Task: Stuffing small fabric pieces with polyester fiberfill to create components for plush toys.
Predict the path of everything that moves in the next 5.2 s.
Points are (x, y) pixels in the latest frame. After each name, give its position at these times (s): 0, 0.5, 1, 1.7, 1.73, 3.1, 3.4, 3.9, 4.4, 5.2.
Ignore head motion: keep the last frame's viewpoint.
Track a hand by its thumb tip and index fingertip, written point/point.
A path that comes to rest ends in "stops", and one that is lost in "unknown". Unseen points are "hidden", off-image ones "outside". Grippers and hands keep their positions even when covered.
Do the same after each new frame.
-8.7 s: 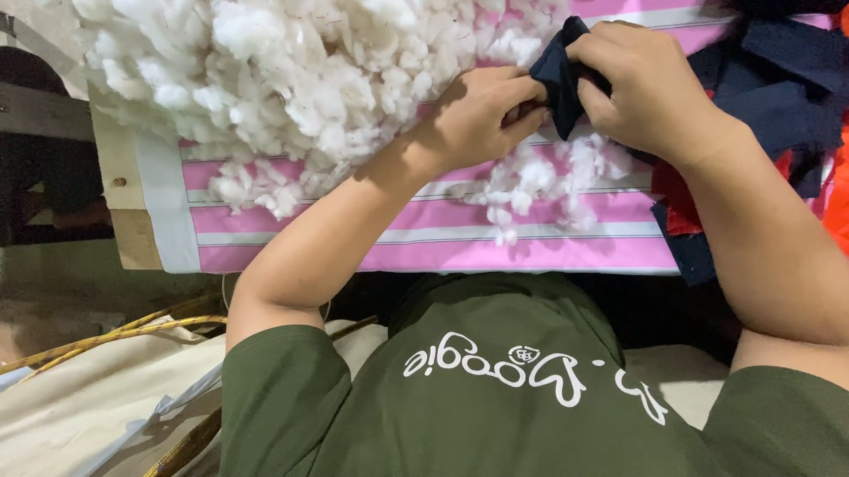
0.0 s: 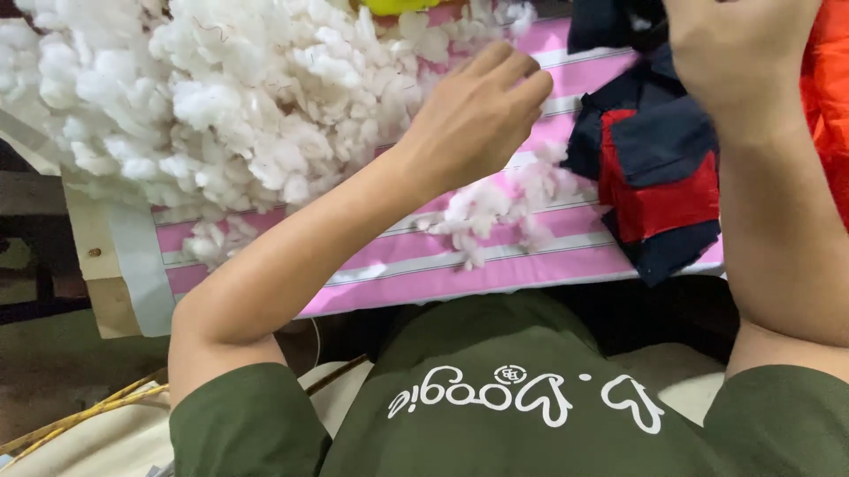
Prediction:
small navy fabric pouch: hidden (525, 89) (510, 106) (495, 84) (492, 86) (436, 60) (438, 61) (469, 85) stops
small white fiberfill tuft: hidden hidden hidden hidden hidden (486, 110) (505, 100) (512, 96) (507, 100) (487, 140)
left hand: (530, 99)/(531, 95) (506, 111)/(502, 109) (503, 110)/(493, 111) (495, 108)/(497, 103) (500, 112)/(498, 105) (445, 76)/(434, 69) (445, 78)/(433, 74) (477, 103)/(466, 78) (481, 105)/(477, 87) (470, 108)/(479, 80)

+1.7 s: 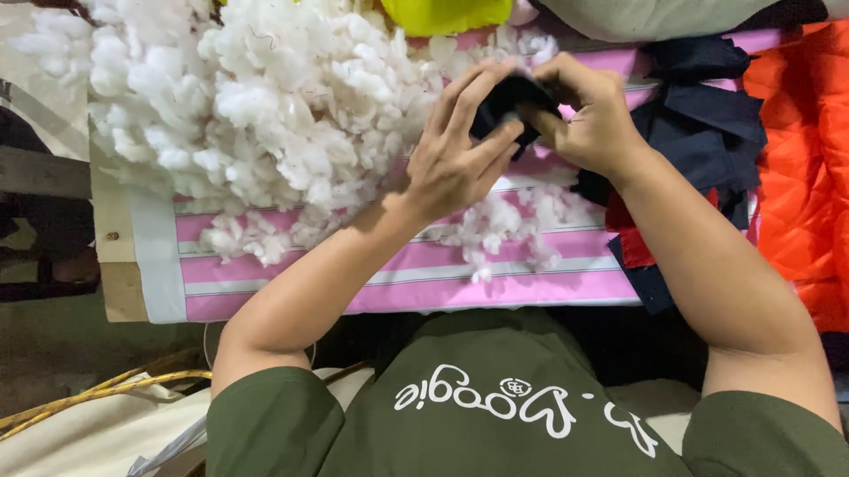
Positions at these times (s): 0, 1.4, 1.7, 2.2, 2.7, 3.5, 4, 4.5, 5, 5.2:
small navy fabric pouch: (512, 107) (462, 80) (463, 81) (491, 105) (493, 105) (490, 103) (489, 99) (490, 106) (491, 99) (490, 99)
small white fiberfill tuft: hidden (503, 129) (522, 122) (531, 118) (526, 121) (505, 156) (517, 119) (512, 128) hidden hidden
left hand: (518, 132)/(516, 126) (469, 94)/(459, 87) (470, 97)/(458, 92) (496, 123)/(488, 98) (500, 124)/(498, 108) (489, 127)/(500, 101) (490, 123)/(491, 96) (497, 132)/(494, 101) (495, 125)/(494, 85) (490, 124)/(492, 85)
right hand: (519, 107)/(531, 90) (504, 142)/(523, 129) (543, 113)/(543, 115) (553, 81)/(533, 76) (545, 88)/(530, 95) (528, 117)/(509, 127) (538, 92)/(523, 83) (523, 98)/(520, 103) (524, 96)/(522, 108) (524, 105)/(516, 103)

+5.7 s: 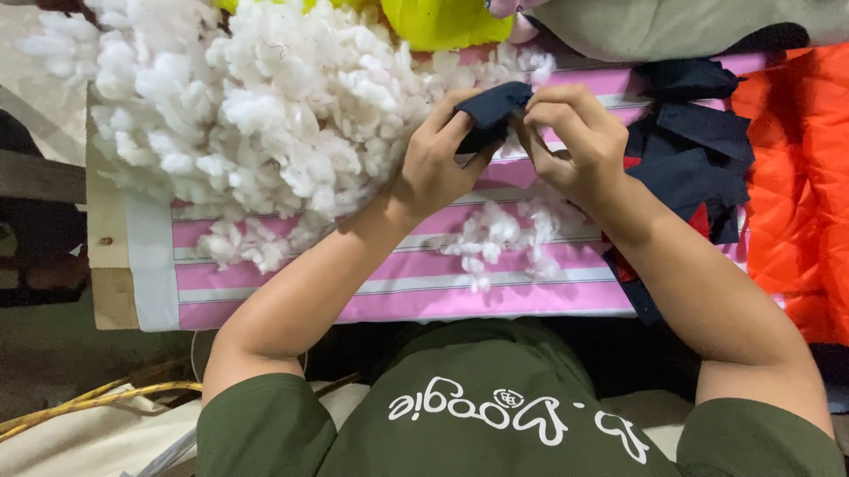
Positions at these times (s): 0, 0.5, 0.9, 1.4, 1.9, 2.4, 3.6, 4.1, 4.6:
small navy fabric pouch: (491, 113) (488, 110) (504, 114) (497, 114) (496, 113) (498, 111) (506, 112) (504, 114) (505, 98)
left hand: (497, 136)/(492, 106) (488, 138)/(489, 101) (503, 140)/(509, 115) (499, 132)/(498, 118) (493, 136)/(496, 129) (494, 143)/(508, 103) (490, 144)/(506, 116) (492, 127)/(496, 127) (488, 131)/(492, 121)
right hand: (522, 107)/(529, 120) (498, 139)/(509, 130) (515, 136)/(522, 149) (516, 125)/(512, 141) (527, 110)/(520, 119) (523, 120)/(516, 116) (496, 140)/(500, 135) (515, 133)/(520, 133) (513, 117)/(513, 107)

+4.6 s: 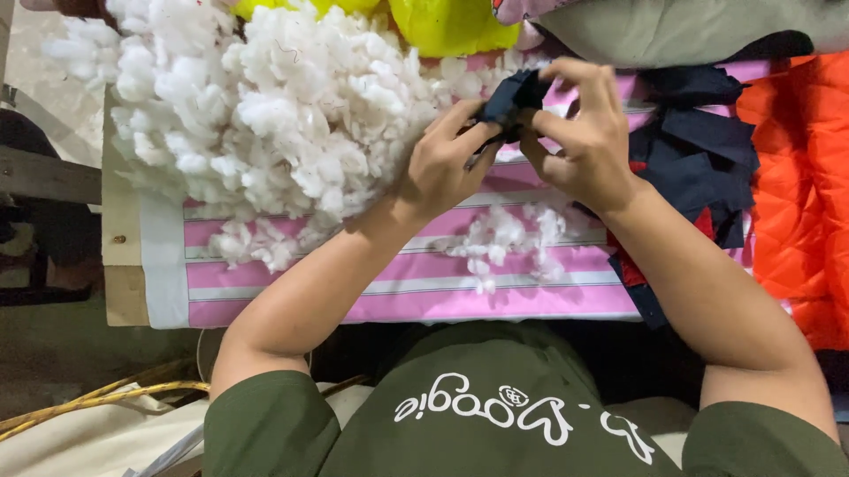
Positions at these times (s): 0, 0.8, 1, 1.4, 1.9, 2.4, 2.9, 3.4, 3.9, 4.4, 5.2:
small navy fabric pouch: (512, 103) (505, 119) (516, 116) (514, 124) (556, 76) (547, 85) (545, 88) stops
loose white fiberfill clump: (508, 240) (508, 240) (508, 240) (508, 240) (522, 237) (518, 240) (522, 235) (528, 210) (540, 202) (530, 178) (512, 169)
left hand: (495, 135)/(500, 126) (500, 134)/(498, 133) (499, 133)/(504, 126) (500, 137)/(502, 140) (530, 213)/(536, 186) (535, 220)/(561, 190) (528, 265)/(557, 189) (525, 247)/(551, 172) (495, 283)/(555, 199) (513, 172)/(528, 162) (506, 168)/(507, 159)
right hand: (520, 122)/(520, 112) (508, 132)/(501, 124) (512, 131)/(519, 125) (507, 140)/(514, 135) (556, 85)/(554, 80) (546, 93)/(551, 94) (541, 96)/(551, 97) (543, 95)/(551, 96) (543, 95)/(550, 96) (545, 93)/(551, 93) (537, 100)/(546, 96)

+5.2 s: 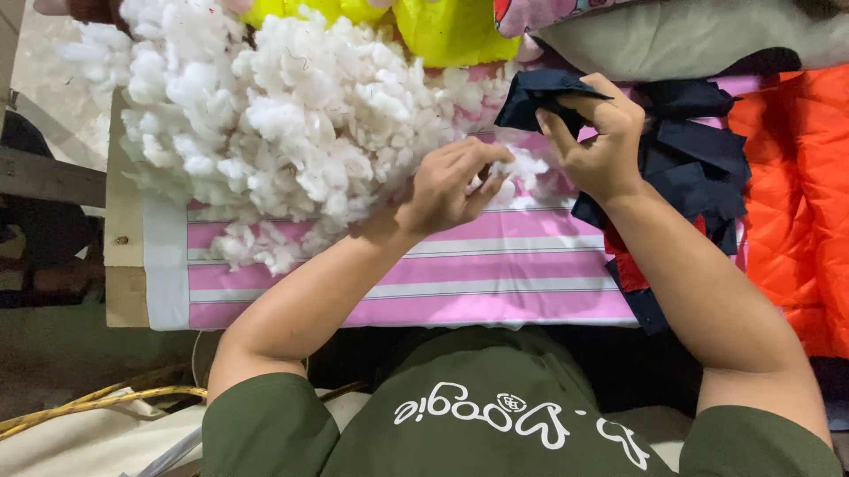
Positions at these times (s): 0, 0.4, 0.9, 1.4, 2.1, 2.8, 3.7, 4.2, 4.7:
small navy fabric pouch: (544, 101) (526, 125) (518, 128) stops
left hand: (508, 172)/(510, 164) (498, 156)/(516, 153) (493, 148)/(513, 151) (489, 152)/(515, 158) (486, 155)/(509, 158) (506, 166)/(512, 155) (500, 166)/(514, 150) stops
right hand: (538, 109)/(547, 105) (517, 137)/(523, 129) (521, 147)/(513, 136) stops

